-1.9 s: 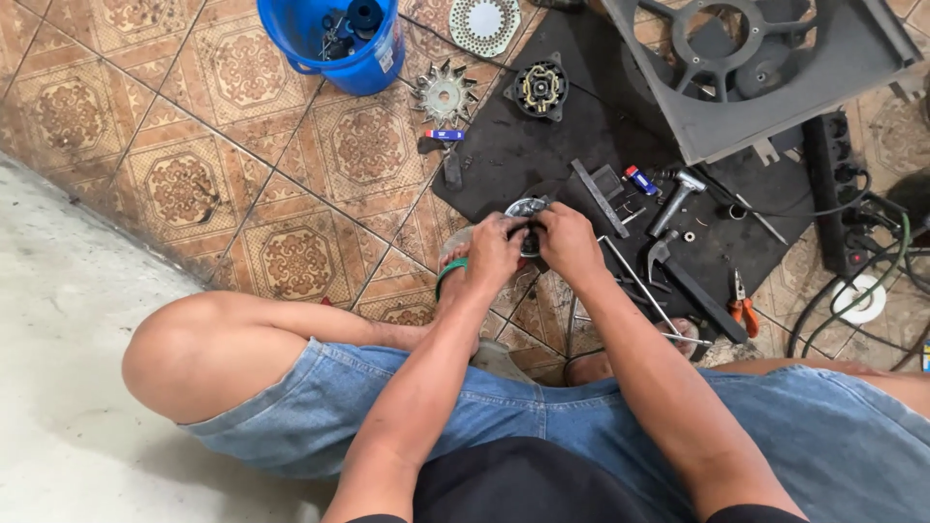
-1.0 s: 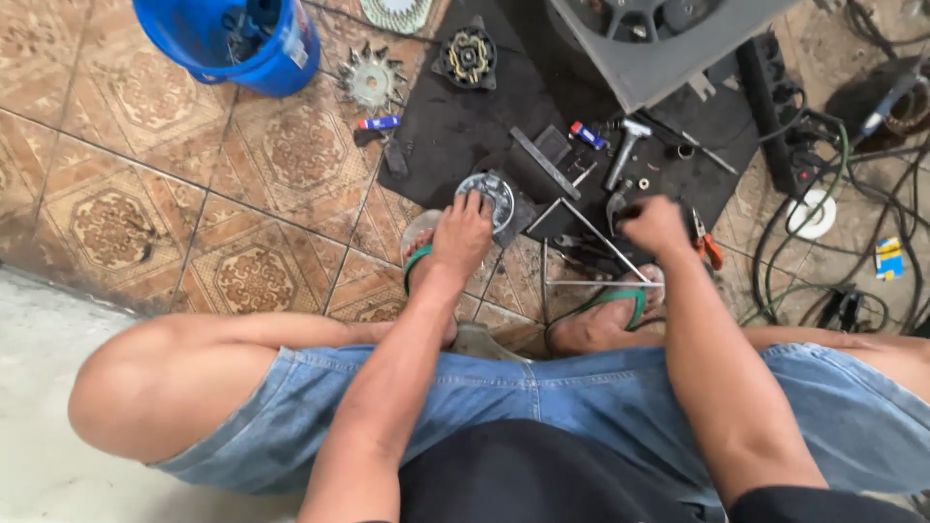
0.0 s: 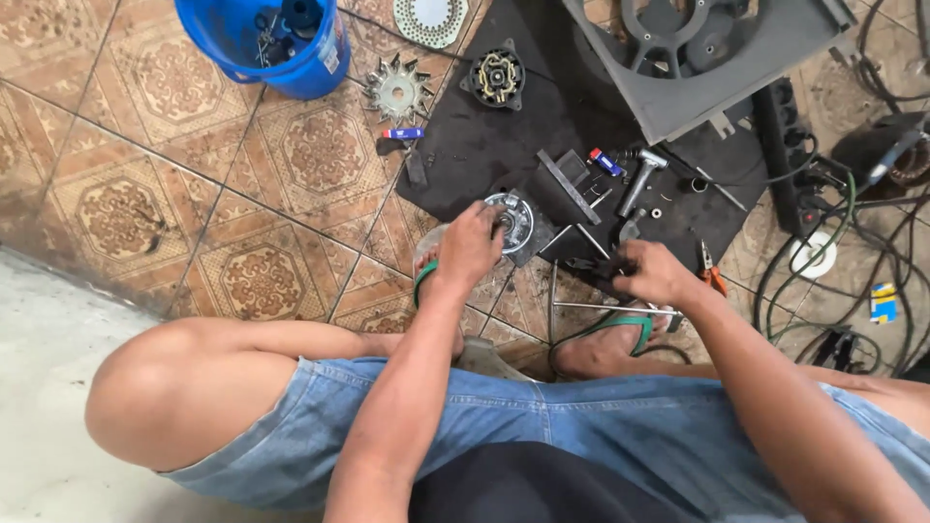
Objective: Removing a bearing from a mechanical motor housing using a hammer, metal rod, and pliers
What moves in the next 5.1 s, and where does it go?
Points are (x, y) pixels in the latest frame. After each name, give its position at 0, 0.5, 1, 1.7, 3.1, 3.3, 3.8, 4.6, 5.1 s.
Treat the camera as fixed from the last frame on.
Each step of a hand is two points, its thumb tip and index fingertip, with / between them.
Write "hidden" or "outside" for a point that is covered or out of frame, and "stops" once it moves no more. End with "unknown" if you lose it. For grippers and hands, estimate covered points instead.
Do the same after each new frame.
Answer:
round metal motor housing: (509, 222) (501, 222) (500, 224) (499, 221) (495, 213) (494, 214) (496, 218) (497, 215) (492, 210)
dark rusty scissors: (610, 269) (530, 212) (537, 214) (530, 212) (505, 221) (507, 220) (520, 219) (523, 213) (502, 217)
left hand: (500, 234)/(500, 213) (489, 230)/(471, 213) (487, 232)/(473, 219) (488, 230)/(473, 217) stops
right hand: (611, 283)/(617, 272) (519, 230)/(518, 219) (520, 222)/(529, 211) (515, 220)/(526, 214) (499, 221)/(507, 214) (504, 227)/(515, 222) (507, 224)/(514, 215) (514, 219)/(520, 208) (501, 221)/(508, 215)

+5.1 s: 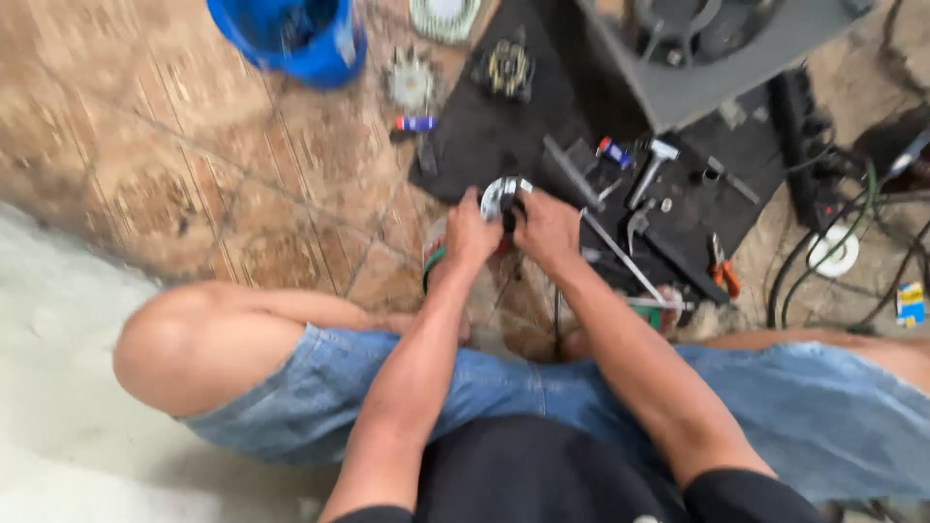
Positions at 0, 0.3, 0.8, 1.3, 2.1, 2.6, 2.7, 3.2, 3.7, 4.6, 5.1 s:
T-handle metal rod wrench: (647, 302) (647, 302) (647, 302) (593, 289) (687, 230) (525, 164) (494, 194) (479, 206) (474, 216) (489, 224) (471, 217)
black-handled claw hammer: (674, 259) (674, 259) (674, 259) (674, 259) (674, 259) (659, 230) (657, 235) (660, 232) (680, 221) (693, 193) (717, 173)
dark rusty scissors: (514, 208) (596, 189) (648, 221) (662, 201) stops
left hand: (495, 217)/(484, 202) (492, 222)/(475, 212) (485, 202)/(472, 192) (480, 193)/(475, 185) (556, 236)/(562, 210) (502, 183)/(502, 176) (497, 194)/(492, 185) (503, 199)/(492, 194) (502, 205)/(493, 198) (506, 206)/(500, 202) (501, 208)/(504, 190)
right hand: (513, 210)/(519, 205) (585, 199)/(593, 192) (639, 254)/(647, 254) (592, 295)/(595, 292) (563, 261)/(563, 265) (665, 235)/(669, 222) (655, 254)/(672, 232) (666, 247)/(670, 238) (681, 234)/(691, 228) (691, 220)/(703, 202) (671, 174)/(678, 154)

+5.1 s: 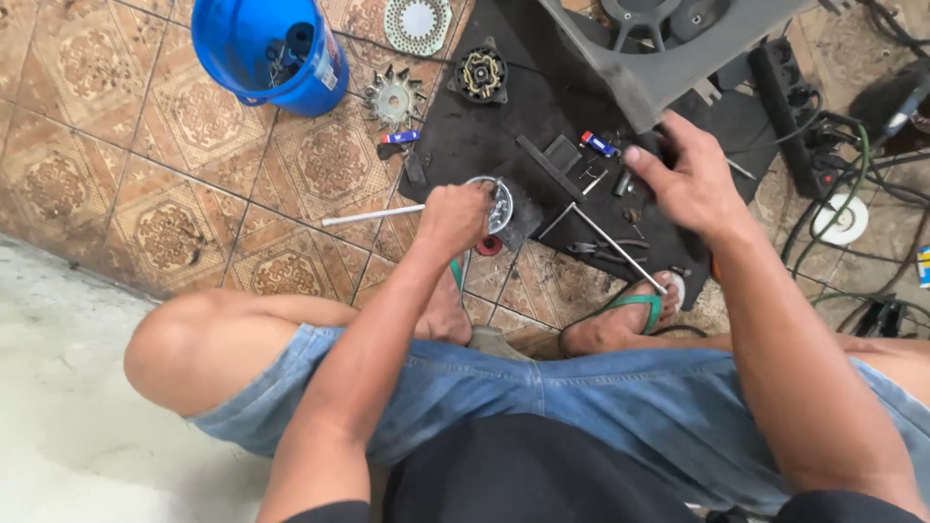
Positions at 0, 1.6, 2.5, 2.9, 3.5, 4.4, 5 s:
round metal motor housing: (493, 205) (493, 205) (493, 205) (548, 206) (700, 216) (666, 210) (662, 220)
T-handle metal rod wrench: (414, 209) (423, 223) (411, 231) (486, 179) (303, 141) (401, 235) (401, 235)
black-handled claw hammer: (661, 150) (809, 181) (659, 270) (594, 272) stops
left hand: (484, 208)/(486, 191) (488, 210)/(487, 212) (474, 192)/(463, 200) (507, 194)/(514, 193) (320, 143)/(318, 151) (652, 220)/(650, 169) (479, 174)/(460, 151)
right hand: (633, 158)/(639, 138) (789, 171)/(740, 170) (627, 262)/(656, 266) (537, 250)/(564, 153) (731, 278)/(725, 112) (696, 235)/(686, 134) (694, 229)/(692, 176)

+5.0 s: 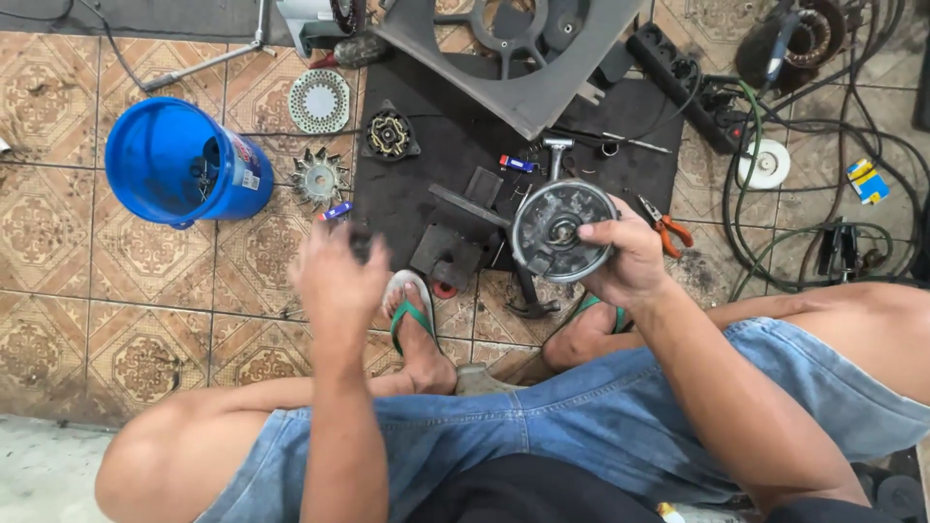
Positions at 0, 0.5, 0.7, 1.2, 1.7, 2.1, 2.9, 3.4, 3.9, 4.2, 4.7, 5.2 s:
round metal motor housing: (564, 231) (522, 276) (520, 277) (508, 262) (593, 204) (551, 241) (442, 187) (497, 206) (466, 201) (469, 211) (481, 227) (486, 233)
dark rusty scissors: (579, 190) (579, 190) (579, 190) (579, 190) hidden hidden (632, 189) (578, 213) (525, 226) (533, 222) (535, 246) (547, 241)
left hand: (381, 242)/(357, 226) (510, 288)/(499, 247) (503, 277)/(496, 251) (497, 272)/(483, 232) (528, 241)/(520, 199) (507, 192)/(571, 195) (383, 142)/(448, 128) (422, 155)/(510, 140) (398, 196)/(460, 134) (409, 213)/(464, 151) (418, 204)/(487, 162) (429, 208)/(501, 174)
right hand: (581, 237)/(566, 190) (532, 271)/(543, 282) (537, 256)/(563, 261) (534, 252)/(551, 248) (614, 219)/(630, 210) (604, 196)/(596, 188) (622, 200)/(630, 194) (573, 233)/(578, 212) (515, 242)/(527, 239) (527, 224)/(530, 220) (526, 260)/(522, 245) (519, 265)/(525, 260)

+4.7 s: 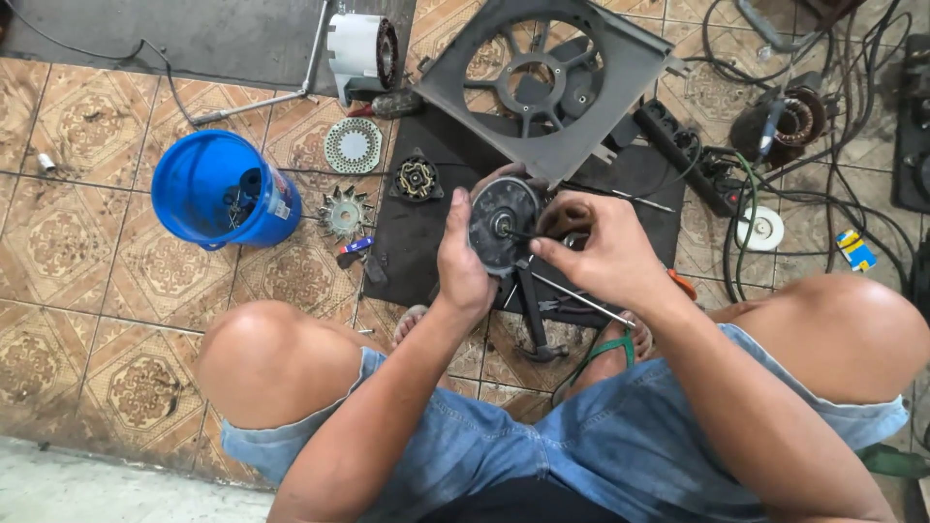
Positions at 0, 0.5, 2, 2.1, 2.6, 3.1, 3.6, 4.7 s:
round metal motor housing: (503, 225) (508, 229) (498, 235) (499, 240) (513, 251) (435, 234) (393, 267) (401, 252)
dark rusty scissors: (552, 234) (563, 226) (591, 255) (613, 263) (618, 258) (629, 276) (586, 279) (586, 279)
dark steel bracket block: (483, 223) (483, 223) (483, 223) (483, 223) (483, 223) (483, 223) (457, 239) (449, 209)
left hand: (456, 191)/(515, 161) (467, 193)/(527, 170) (463, 176)/(535, 184) (462, 177)/(541, 188) (480, 195)/(547, 205) (418, 188)/(445, 196) (390, 266)/(387, 260) (361, 260)/(349, 255)
right hand: (544, 248)/(541, 234) (539, 248)/(544, 242) (595, 287)/(604, 286) (619, 294)/(621, 291) (611, 290)/(609, 285) (621, 290)/(626, 270) (463, 274)/(490, 279) (577, 251)/(585, 237)

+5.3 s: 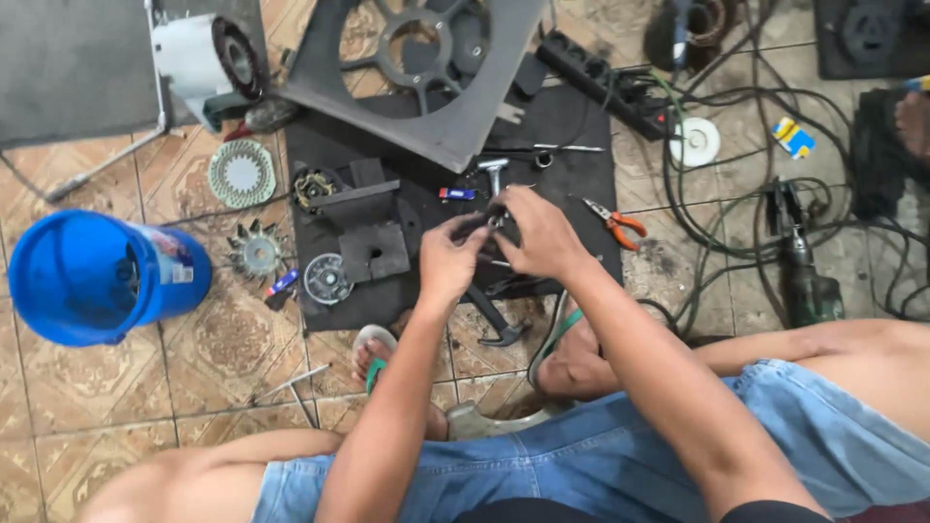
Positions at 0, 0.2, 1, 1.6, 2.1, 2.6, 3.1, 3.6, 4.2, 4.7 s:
orange-handled pliers: (618, 224) (618, 224) (617, 204) (680, 261) (674, 262) (651, 262) (628, 269) (620, 266) (610, 262) (617, 254)
small metal bearing ring: (494, 222) (504, 224) (535, 224) (649, 172) (658, 175) (631, 179) (609, 195) (604, 198) (596, 197) (612, 195)
left hand: (487, 229)/(482, 218) (503, 228)/(499, 216) (544, 231)/(534, 211) (647, 184)/(637, 162) (645, 185)/(639, 165) (616, 189)/(613, 168) (595, 208)/(598, 186) (592, 206)/(592, 188) (588, 205)/(585, 191) (597, 237)/(593, 235)
right hand: (494, 234)/(494, 199) (511, 242)/(513, 205) (598, 229)/(617, 203) (668, 300)/(654, 248) (670, 302)/(652, 253) (659, 300)/(627, 243) (636, 300)/(607, 250) (619, 307)/(598, 252) (604, 303)/(592, 249) (605, 283)/(644, 217)

